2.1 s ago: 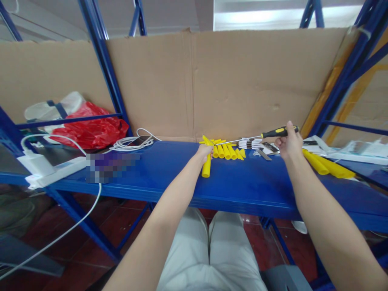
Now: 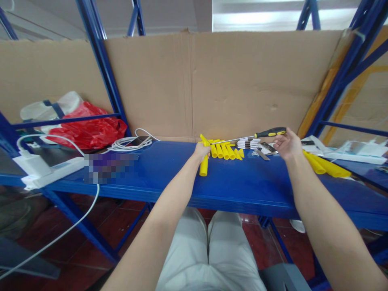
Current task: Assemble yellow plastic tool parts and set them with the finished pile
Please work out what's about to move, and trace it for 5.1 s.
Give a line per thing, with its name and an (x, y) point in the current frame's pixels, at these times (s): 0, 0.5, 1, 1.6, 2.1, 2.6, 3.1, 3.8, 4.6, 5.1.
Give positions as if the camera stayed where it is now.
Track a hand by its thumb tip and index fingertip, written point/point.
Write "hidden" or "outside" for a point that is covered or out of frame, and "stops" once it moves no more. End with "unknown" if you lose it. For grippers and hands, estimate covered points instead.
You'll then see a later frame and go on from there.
right hand: (286, 130)/(285, 134) (284, 128)/(286, 136) (282, 125)/(283, 134) (284, 127)/(286, 136) (279, 127)/(283, 135) (279, 126)/(283, 134) (280, 125)/(284, 136) (280, 125)/(281, 134) (280, 124)/(281, 133) (281, 127)/(283, 133)

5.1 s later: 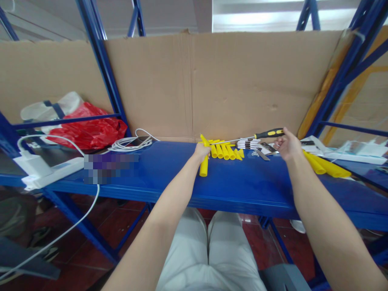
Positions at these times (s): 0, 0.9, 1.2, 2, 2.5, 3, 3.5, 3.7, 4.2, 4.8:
black and yellow screwdriver: (259, 136) (260, 136) (260, 136) (259, 135) (259, 136) (258, 138) (261, 138) (263, 138) (259, 143) (243, 152)
right hand: (281, 127)/(283, 133) (282, 127)/(286, 136) (282, 123)/(286, 137) (284, 123)/(284, 132) (280, 128)/(281, 132) (279, 126)/(284, 135) (284, 132)/(284, 134) (286, 131)/(287, 134) (280, 133)/(282, 136) (258, 146)/(257, 149)

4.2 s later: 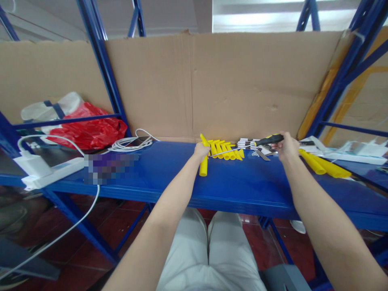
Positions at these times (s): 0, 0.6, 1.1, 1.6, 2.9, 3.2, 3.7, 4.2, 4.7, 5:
black and yellow screwdriver: (259, 143) (244, 152) (231, 161) stops
yellow plastic T-shaped scraper: (204, 158) (205, 158) (207, 159) (222, 149) (227, 148) (230, 147) stops
left hand: (209, 150)/(211, 148) (210, 150)/(211, 148) (213, 151)/(215, 144) (219, 156)/(228, 147) (223, 157)/(232, 149) (224, 157)/(235, 148) (224, 156)/(235, 148) (224, 156)/(235, 149) stops
right hand: (280, 133)/(282, 136) (258, 146)/(257, 149) (244, 158)/(248, 163) (257, 153)/(256, 153) (245, 150)/(245, 152) (237, 150)/(237, 151) (234, 150)/(236, 152) (234, 150)/(236, 152) (234, 150)/(236, 150) (234, 146)/(238, 146)

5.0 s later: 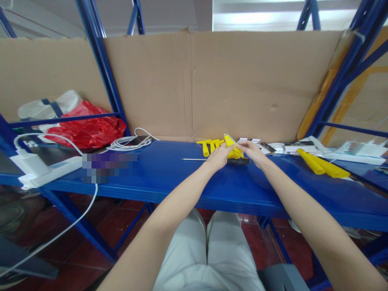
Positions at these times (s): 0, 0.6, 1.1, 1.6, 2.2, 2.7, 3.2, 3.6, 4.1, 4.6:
yellow plastic T-shaped scraper: (230, 145) (230, 144) (230, 144) (217, 150) (220, 154) (222, 159) (222, 159) stops
left hand: (224, 153)/(234, 145) (220, 157)/(233, 143) (221, 156)/(235, 145) (219, 150)/(222, 129) (228, 153)/(225, 131) (232, 157)/(230, 137) (232, 158)/(230, 140) (233, 158)/(230, 140) (233, 160)/(233, 140) (233, 163)/(236, 142)
right hand: (233, 145)/(237, 146) (234, 144)/(240, 149) (234, 145)/(240, 150) (256, 151)/(257, 152) (259, 157)/(256, 157) unknown

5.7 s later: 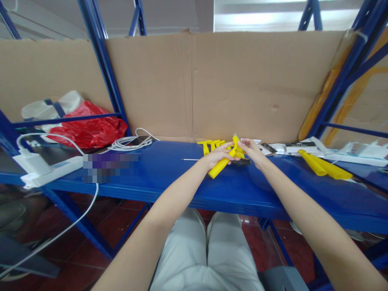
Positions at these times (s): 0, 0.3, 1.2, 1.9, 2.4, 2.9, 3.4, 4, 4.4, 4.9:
black and yellow screwdriver: (235, 162) (235, 162) (230, 162) (264, 142) (279, 142) (281, 141) (281, 140) (282, 141) (281, 141) (271, 135)
yellow plastic T-shaped scraper: (226, 161) (225, 160) (215, 155) (214, 155) (214, 157) (214, 157) (215, 158) (216, 158) (216, 158) (212, 156)
left hand: (234, 160)/(236, 140) (233, 160)/(236, 140) (222, 150)/(217, 137) (221, 151)/(217, 139) (220, 153)/(218, 140) (221, 153)/(217, 140) (222, 155)/(220, 141) (222, 155)/(220, 140) (224, 155)/(222, 140) (220, 151)/(214, 137)
right hand: (236, 142)/(240, 141) (235, 141)/(234, 142) (241, 166)/(239, 162) (282, 127)/(285, 133) (303, 133)/(303, 135) (305, 135)/(306, 138) (305, 135)/(306, 138) (305, 135)/(305, 138) (306, 136)/(306, 138) (303, 129)/(292, 134)

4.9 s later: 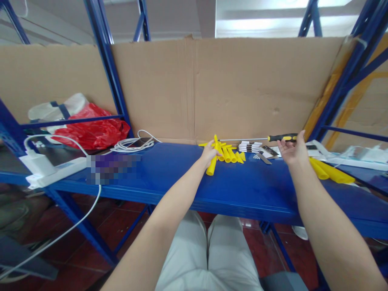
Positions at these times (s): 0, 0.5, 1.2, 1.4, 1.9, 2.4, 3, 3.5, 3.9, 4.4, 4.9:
black and yellow screwdriver: (273, 138) (269, 138) (264, 138) (264, 139) (263, 136) (264, 137) (264, 140) (261, 136) stops
left hand: (222, 154)/(216, 139) (218, 152)/(214, 136) (217, 149)/(211, 135) (216, 149)/(211, 135) (215, 151)/(210, 136) (218, 148)/(211, 135) (217, 150)/(211, 136) stops
right hand: (305, 132)/(294, 138) (296, 136)/(291, 137) (291, 134)/(289, 140) (288, 132)/(289, 140) (289, 134)/(288, 140) (292, 136)/(289, 138) (289, 136)/(292, 140) (290, 134)/(286, 139) (287, 134)/(290, 142) (286, 134)/(286, 139) (286, 132)/(289, 140)

